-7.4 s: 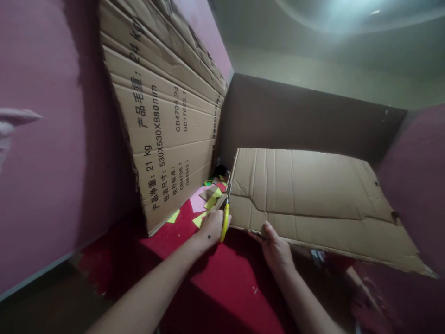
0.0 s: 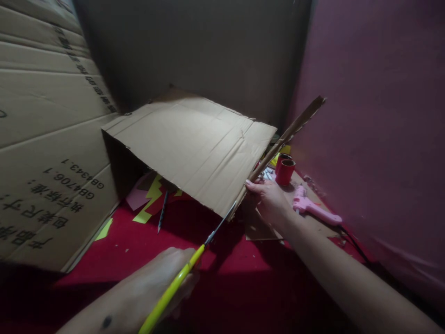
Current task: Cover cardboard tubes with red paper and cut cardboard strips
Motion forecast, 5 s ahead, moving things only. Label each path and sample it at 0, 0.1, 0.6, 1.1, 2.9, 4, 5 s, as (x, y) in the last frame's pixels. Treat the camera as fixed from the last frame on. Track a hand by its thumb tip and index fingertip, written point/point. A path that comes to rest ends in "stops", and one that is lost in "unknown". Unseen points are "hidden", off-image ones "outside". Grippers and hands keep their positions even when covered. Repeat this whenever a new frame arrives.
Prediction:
yellow-handled scissors: (200, 250) (201, 252) (200, 251) (201, 251) (205, 252) (209, 244) (208, 237)
left hand: (198, 270)/(188, 289) (197, 273)/(191, 287) (203, 269)/(199, 277) (204, 275)/(202, 282) (206, 265)/(196, 279) (214, 253)/(205, 268) (224, 247)/(210, 267)
right hand: (244, 183)/(245, 181) (245, 181)/(246, 178) (245, 178)/(245, 174) (245, 178)/(245, 175) (256, 167)/(262, 167) (254, 169)/(258, 167) (255, 157)/(261, 159)

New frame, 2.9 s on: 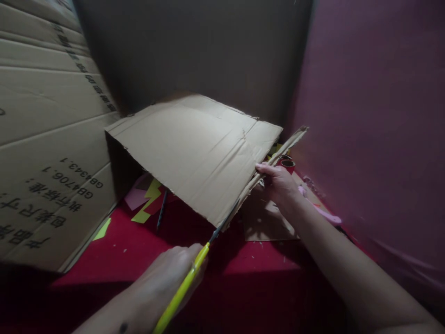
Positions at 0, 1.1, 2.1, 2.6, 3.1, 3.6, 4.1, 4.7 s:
yellow-handled scissors: (203, 252) (207, 245) (206, 238) (212, 227) (215, 227) (215, 225) (215, 226) (212, 244)
creased brown cardboard sheet: (203, 153) (202, 154) (205, 155) (207, 146) (210, 152) (211, 157) (210, 162) (207, 164)
left hand: (204, 266)/(194, 280) (213, 254)/(203, 269) (222, 248)/(208, 268) (223, 242)/(204, 276) (228, 239)/(212, 258) (226, 239)/(210, 271) (230, 239)/(216, 261) (221, 260)/(208, 289)
right hand: (255, 168)/(261, 167) (253, 170)/(257, 168) (254, 157)/(260, 160) (254, 155)/(264, 165) (253, 156)/(264, 166) (251, 158)/(259, 166) stops

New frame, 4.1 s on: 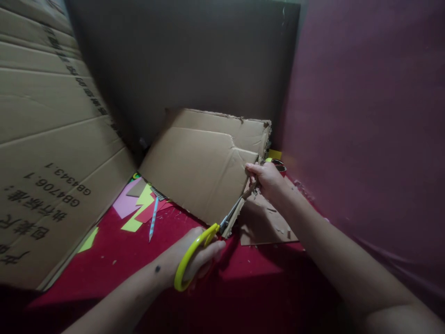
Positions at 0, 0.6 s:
yellow-handled scissors: (213, 230) (211, 248)
left hand: (228, 243)/(214, 265) (220, 264)/(207, 295)
right hand: (246, 166)/(254, 173) (249, 166)/(262, 176)

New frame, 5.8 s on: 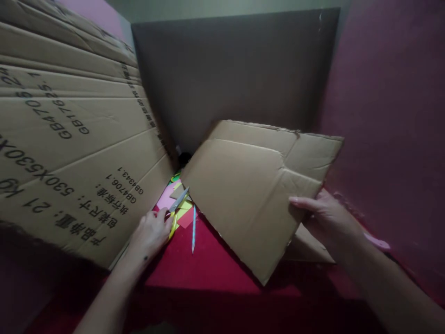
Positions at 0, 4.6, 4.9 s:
yellow-handled scissors: (174, 210) (212, 225) (214, 225)
creased brown cardboard sheet: (254, 188) (212, 214) (211, 211)
left hand: (171, 217)/(169, 214) (206, 245)/(206, 224) (212, 232)/(211, 226)
right hand: (289, 200)/(290, 181) (273, 202)/(272, 198) (283, 225)/(281, 220)

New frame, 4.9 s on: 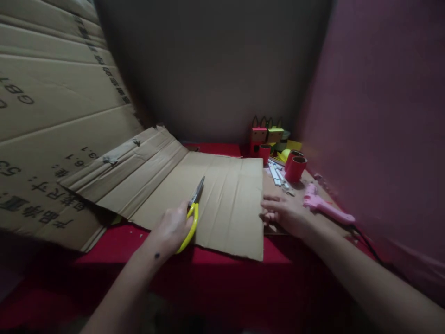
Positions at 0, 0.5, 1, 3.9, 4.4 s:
yellow-handled scissors: (193, 208) (192, 208) (194, 207) hidden (224, 252)
creased brown cardboard sheet: (186, 193) (188, 192) (181, 187) (184, 165) (181, 168)
right hand: (258, 205)/(257, 201) (251, 247)/(253, 224) (250, 231)/(263, 204) (248, 192)/(247, 177) (247, 193)/(245, 176)

